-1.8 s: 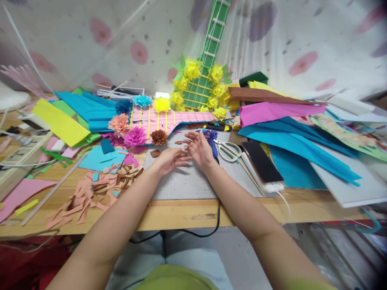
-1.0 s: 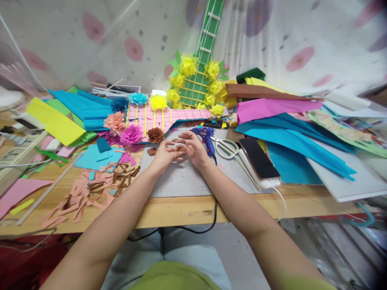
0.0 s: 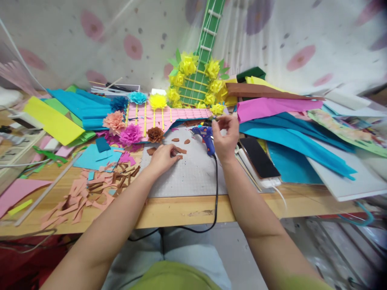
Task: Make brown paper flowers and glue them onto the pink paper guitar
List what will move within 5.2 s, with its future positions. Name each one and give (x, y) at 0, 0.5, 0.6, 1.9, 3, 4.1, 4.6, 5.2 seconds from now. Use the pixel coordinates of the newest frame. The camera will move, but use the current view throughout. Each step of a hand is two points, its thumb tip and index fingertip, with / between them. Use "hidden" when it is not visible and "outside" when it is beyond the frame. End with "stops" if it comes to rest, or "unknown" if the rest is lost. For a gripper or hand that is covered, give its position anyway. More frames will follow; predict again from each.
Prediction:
small brown paper petal: (179, 155) (176, 148) (175, 146) (178, 150) (177, 149) (127, 129) (134, 134) hidden
left hand: (181, 157)/(178, 154) (179, 148)/(175, 147) (177, 147)/(172, 144) (177, 147)/(167, 143) (179, 150)/(172, 145) (133, 129)/(125, 127) (137, 134)/(127, 131) (144, 139)/(137, 135)
right hand: (212, 123)/(213, 120) (197, 137)/(203, 139) (200, 134)/(203, 137) (195, 148)/(204, 151) (196, 144)/(204, 150) (152, 140)/(157, 120) (149, 136)/(144, 118) (153, 135)/(150, 121)

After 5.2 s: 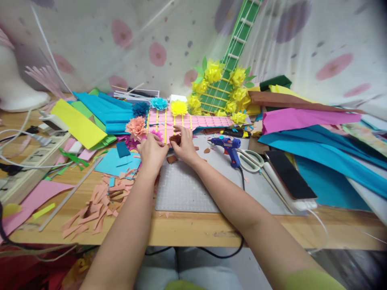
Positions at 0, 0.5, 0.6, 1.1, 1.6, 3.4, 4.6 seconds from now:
left hand: (165, 145)/(159, 141) (169, 144)/(158, 140) (169, 144)/(158, 139) (168, 144)/(159, 138) (164, 136)/(160, 137) (144, 130)/(138, 128) (115, 125)/(112, 123)
right hand: (174, 142)/(172, 127) (174, 141)/(172, 127) (174, 141)/(172, 127) (173, 141)/(173, 128) (172, 139)/(174, 127) (206, 146)/(203, 147) (185, 134)/(185, 136)

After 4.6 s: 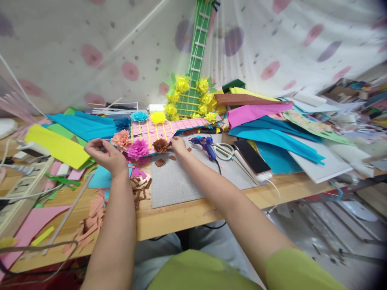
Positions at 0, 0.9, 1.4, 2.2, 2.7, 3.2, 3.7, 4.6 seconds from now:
pink paper guitar with flowers: (157, 131) (144, 136) (153, 157) (134, 135) (144, 131) (146, 134) (150, 133) (150, 133)
left hand: (103, 143)/(100, 142) (131, 102)/(138, 96) (108, 120)/(128, 108) (92, 151)/(95, 138) (122, 152)/(116, 145) (129, 149)/(125, 138) (173, 162)/(176, 162) (171, 158)/(173, 158)
right hand: (168, 140)/(168, 141) (163, 137)/(161, 135) (161, 136)/(155, 139) (173, 101)/(174, 104) (221, 115)/(219, 121) (204, 140)/(205, 137) (196, 148)/(202, 140) (197, 149)/(202, 140)

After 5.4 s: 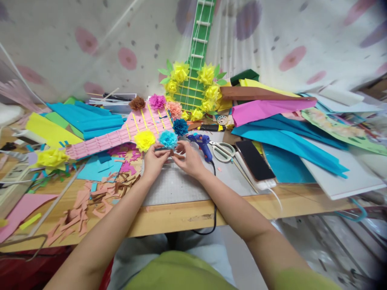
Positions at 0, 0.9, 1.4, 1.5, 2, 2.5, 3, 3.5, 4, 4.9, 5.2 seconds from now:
small brown paper petal: (171, 153) (172, 154) (171, 152) (171, 152) (173, 155) (163, 137) (169, 145) (170, 146) stops
left hand: (171, 152)/(163, 147) (171, 154)/(160, 149) (169, 153)/(158, 150) (169, 153)/(159, 150) (174, 157)/(171, 151) (166, 137)/(157, 135) (171, 145)/(159, 142) (170, 144)/(157, 142) (169, 145)/(157, 143) (171, 146)/(158, 143) (173, 146)/(160, 144)
right hand: (174, 157)/(177, 145) (181, 153)/(180, 145) (174, 155)/(176, 147) (174, 155)/(175, 147) (176, 158)/(173, 154) (194, 144)/(201, 136) (199, 141)/(198, 144) (189, 151)/(190, 149) stops

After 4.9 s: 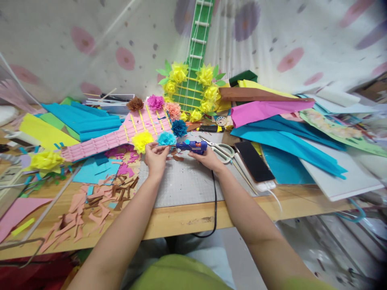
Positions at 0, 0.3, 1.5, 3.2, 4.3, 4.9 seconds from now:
pink paper guitar with flowers: (136, 128) (136, 128) (136, 128) (134, 129) (133, 130) (135, 142)
blue hot glue gun: (195, 147) (195, 147) (203, 142) stops
small brown paper petal: (169, 148) (170, 149) (159, 141) hidden hidden hidden
left hand: (169, 147)/(157, 145) (171, 148)/(158, 145) (160, 141)/(151, 142) (138, 108)/(134, 90) (127, 111)/(125, 101) (131, 130)/(130, 128)
right hand: (187, 153)/(188, 151) (187, 153)/(189, 152) (206, 134)/(219, 127) unknown

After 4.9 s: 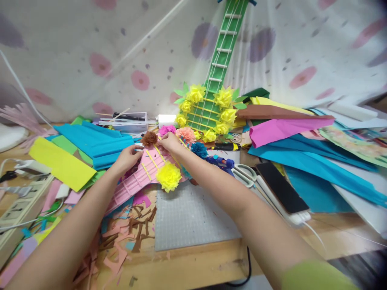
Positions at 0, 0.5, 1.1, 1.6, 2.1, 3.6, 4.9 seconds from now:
pink paper guitar with flowers: (151, 165) (151, 172) (149, 170) (149, 171) (150, 170) (155, 177) (155, 177)
left hand: (147, 153)/(145, 150) (144, 161)/(142, 156) (149, 149)/(147, 141) (148, 149)/(146, 142) (153, 150)/(151, 139) (190, 187)/(197, 166) (190, 177)/(195, 169)
right hand: (158, 145)/(160, 144) (157, 151)/(159, 152) (156, 151)/(158, 152) (155, 150)/(156, 150) (156, 150)/(156, 150) (238, 158)/(231, 156) (222, 170)/(225, 161)

